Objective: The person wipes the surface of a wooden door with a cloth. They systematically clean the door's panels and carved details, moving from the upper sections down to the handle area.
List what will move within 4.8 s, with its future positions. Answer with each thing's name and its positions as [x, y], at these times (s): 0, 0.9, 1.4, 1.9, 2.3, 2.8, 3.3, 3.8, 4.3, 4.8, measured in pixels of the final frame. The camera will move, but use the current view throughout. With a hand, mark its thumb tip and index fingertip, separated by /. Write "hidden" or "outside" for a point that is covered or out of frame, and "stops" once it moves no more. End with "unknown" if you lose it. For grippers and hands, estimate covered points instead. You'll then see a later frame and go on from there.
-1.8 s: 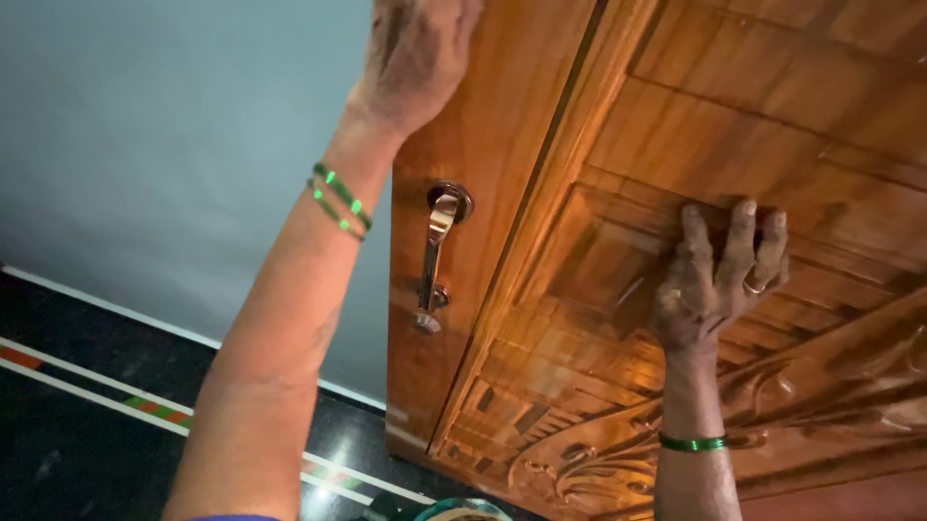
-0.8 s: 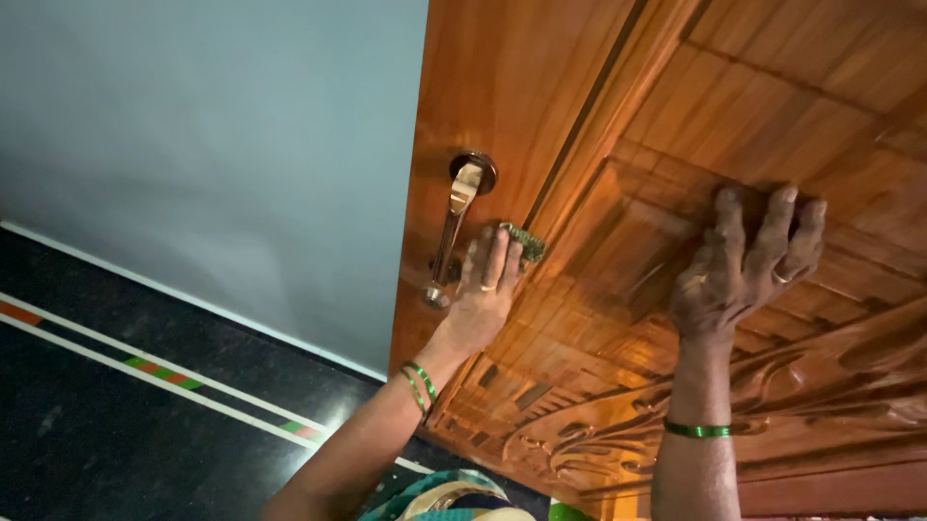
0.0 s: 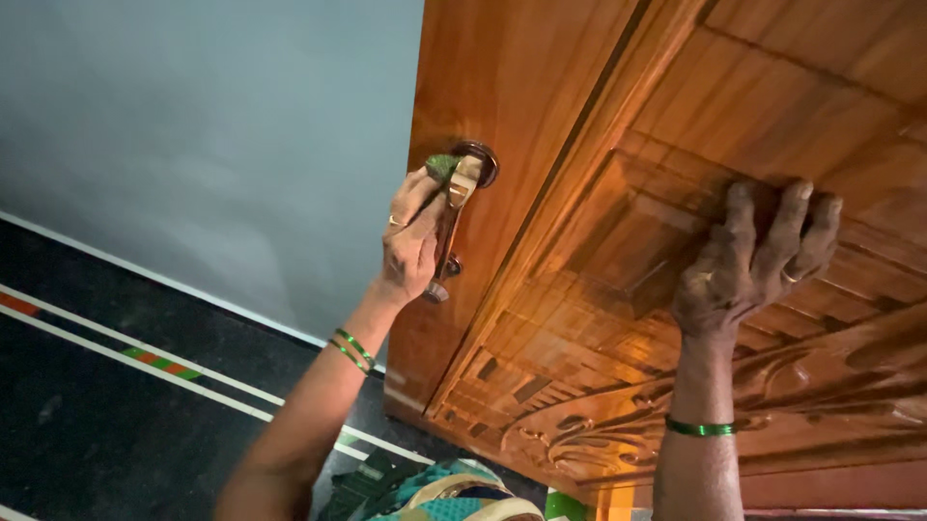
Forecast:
dark green cloth: [442, 171] [423, 234] [438, 290] [449, 326] [401, 309] [433, 364] [485, 351] [530, 299] [526, 315] [683, 396]
left hand: [439, 215]/[452, 189] [409, 274]/[430, 255] [462, 323]/[438, 287] [452, 344]/[458, 320] [421, 331]/[389, 300] [443, 355]/[418, 344] [491, 355]/[475, 333] [523, 328]/[531, 283] [494, 341]/[507, 313] [543, 311]/[553, 270]
right hand: [715, 253]/[733, 190] [735, 280]/[757, 202] [727, 276]/[748, 193] [738, 232]/[751, 191] [728, 248]/[744, 202] [731, 245]/[750, 203] [728, 268]/[747, 209] [622, 320]/[677, 265] [513, 350]/[510, 320] [655, 409]/[678, 379]

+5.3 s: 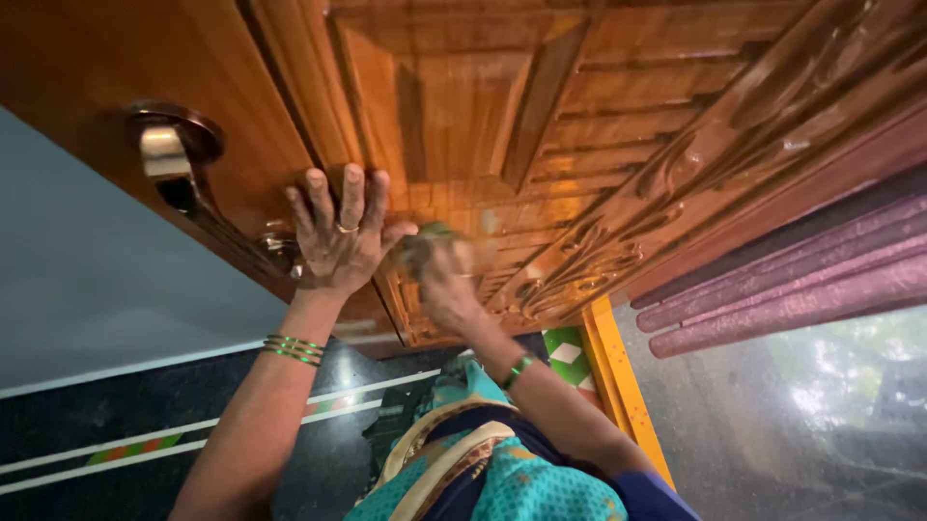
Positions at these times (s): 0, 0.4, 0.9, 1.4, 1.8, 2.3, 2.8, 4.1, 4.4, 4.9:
dark green cloth: [432, 249] [439, 252] [542, 242] [394, 262] [514, 261] [437, 282] [494, 274] [488, 285] [476, 286] [422, 300]
left hand: [408, 223]/[381, 171] [404, 217]/[382, 170] [397, 211]/[372, 171] [414, 218]/[369, 176] [415, 218]/[378, 174] [427, 230]/[451, 192] stops
right hand: [424, 275]/[416, 256] [452, 274]/[426, 262] [558, 260]/[558, 230] [394, 298]/[377, 283] [525, 282]/[514, 257] [450, 303]/[438, 290] [512, 297]/[507, 273] [492, 303]/[504, 280] [474, 306]/[488, 279] [435, 300]/[423, 289]

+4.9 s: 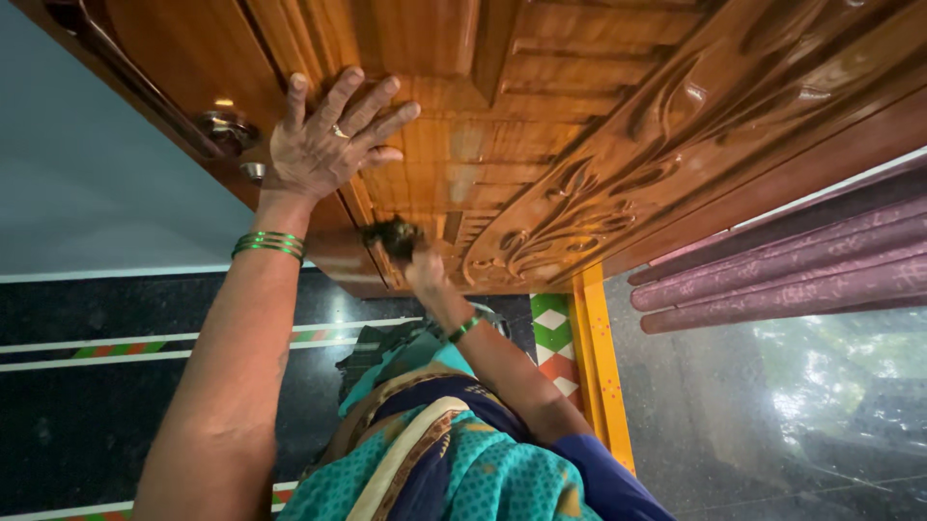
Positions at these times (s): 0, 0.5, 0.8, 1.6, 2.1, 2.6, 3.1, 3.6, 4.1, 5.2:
dark green cloth: [395, 237] [472, 253] [436, 237] [503, 245] [627, 175] [536, 226] [567, 241] [719, 142] [546, 240] [842, 97]
right hand: [409, 239]/[398, 227] [505, 241]/[494, 232] [459, 229]/[450, 222] [528, 236]/[525, 226] [612, 194]/[646, 178] [542, 231]/[553, 219] [597, 228]/[600, 217] [667, 166]/[755, 151] [552, 247]/[567, 236] [804, 133]/[843, 102]

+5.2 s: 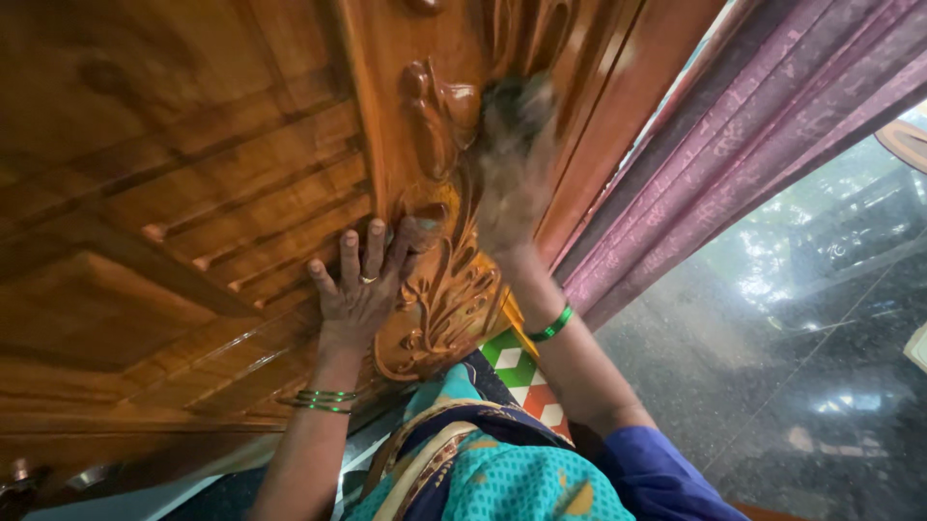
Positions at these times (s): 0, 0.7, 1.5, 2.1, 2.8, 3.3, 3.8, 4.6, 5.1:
dark green cloth: [517, 113] [423, 91] outside [565, 67] [474, 81] outside [560, 138] outside outside
left hand: [415, 255]/[405, 219] [407, 259]/[396, 223] [408, 261]/[395, 222] [408, 259]/[394, 221] [408, 263]/[390, 224] [404, 268]/[382, 229] [479, 246]/[470, 202] [516, 194]/[509, 141] [510, 192]/[508, 138]
right hand: [514, 151]/[520, 116] [435, 129]/[405, 107] [526, 52]/outside [575, 96]/[572, 47] [485, 111]/[466, 87] outside [543, 168]/[538, 147] outside outside

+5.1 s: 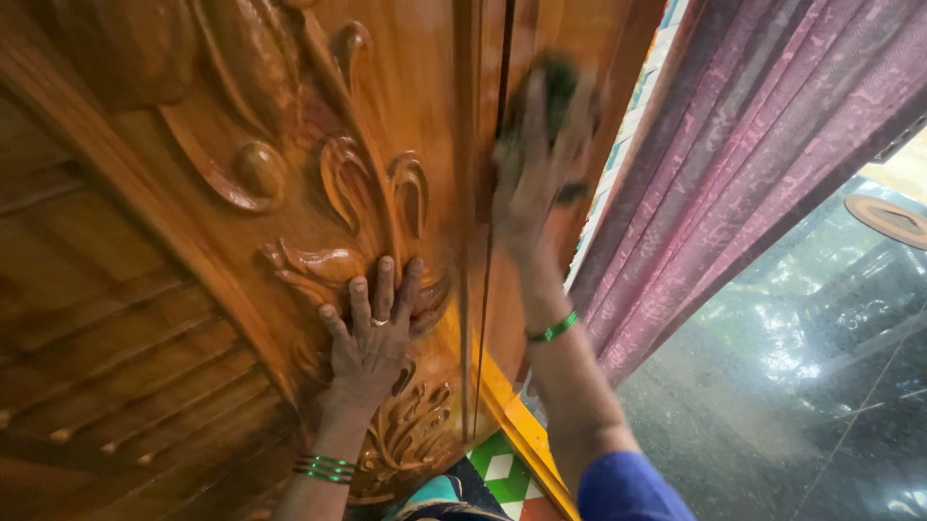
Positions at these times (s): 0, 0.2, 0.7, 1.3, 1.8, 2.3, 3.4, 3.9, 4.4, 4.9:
dark green cloth: [547, 113] [550, 159] [554, 238] [516, 241] [414, 58] [356, 92] outside [239, 214] outside hidden
left hand: [426, 305]/[414, 259] [433, 307]/[415, 258] [434, 301]/[419, 252] [425, 306]/[415, 259] [411, 303]/[401, 255] [400, 289]/[366, 234] [196, 264]/[24, 189] [155, 304]/outside outside outside

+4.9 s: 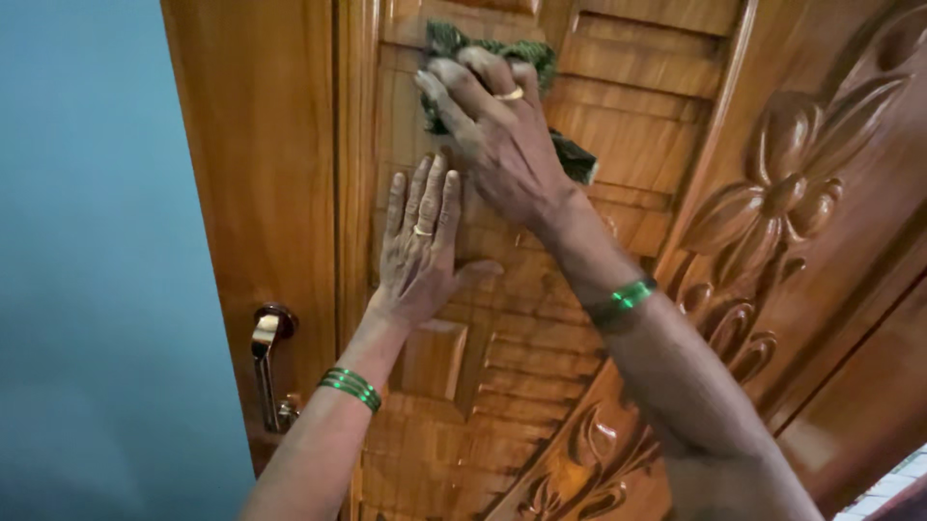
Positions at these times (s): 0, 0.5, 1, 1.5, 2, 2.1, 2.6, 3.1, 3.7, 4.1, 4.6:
dark green cloth: [495, 84] [687, 140] [811, 196] [684, 341] [763, 210] [754, 233] [701, 415] [824, 287] [734, 374] [676, 287] [683, 374]
left hand: [502, 270]/[450, 173] [501, 269]/[458, 180] [504, 270]/[465, 188] [505, 277]/[471, 195] [506, 281]/[473, 199] [506, 283]/[475, 201] [552, 367]/[516, 286] [545, 366]/[511, 289] [547, 364]/[512, 290] [547, 379]/[514, 291] [546, 379]/[514, 293]
right hand: [454, 130]/[434, 71] [677, 184]/[650, 136] [791, 238]/[835, 202] [674, 353]/[648, 320] [728, 219]/[724, 188] [722, 243]/[714, 216] [711, 428]/[704, 407] [794, 321]/[836, 288] [768, 396]/[789, 387] [655, 328]/[656, 302] [666, 385]/[666, 374]

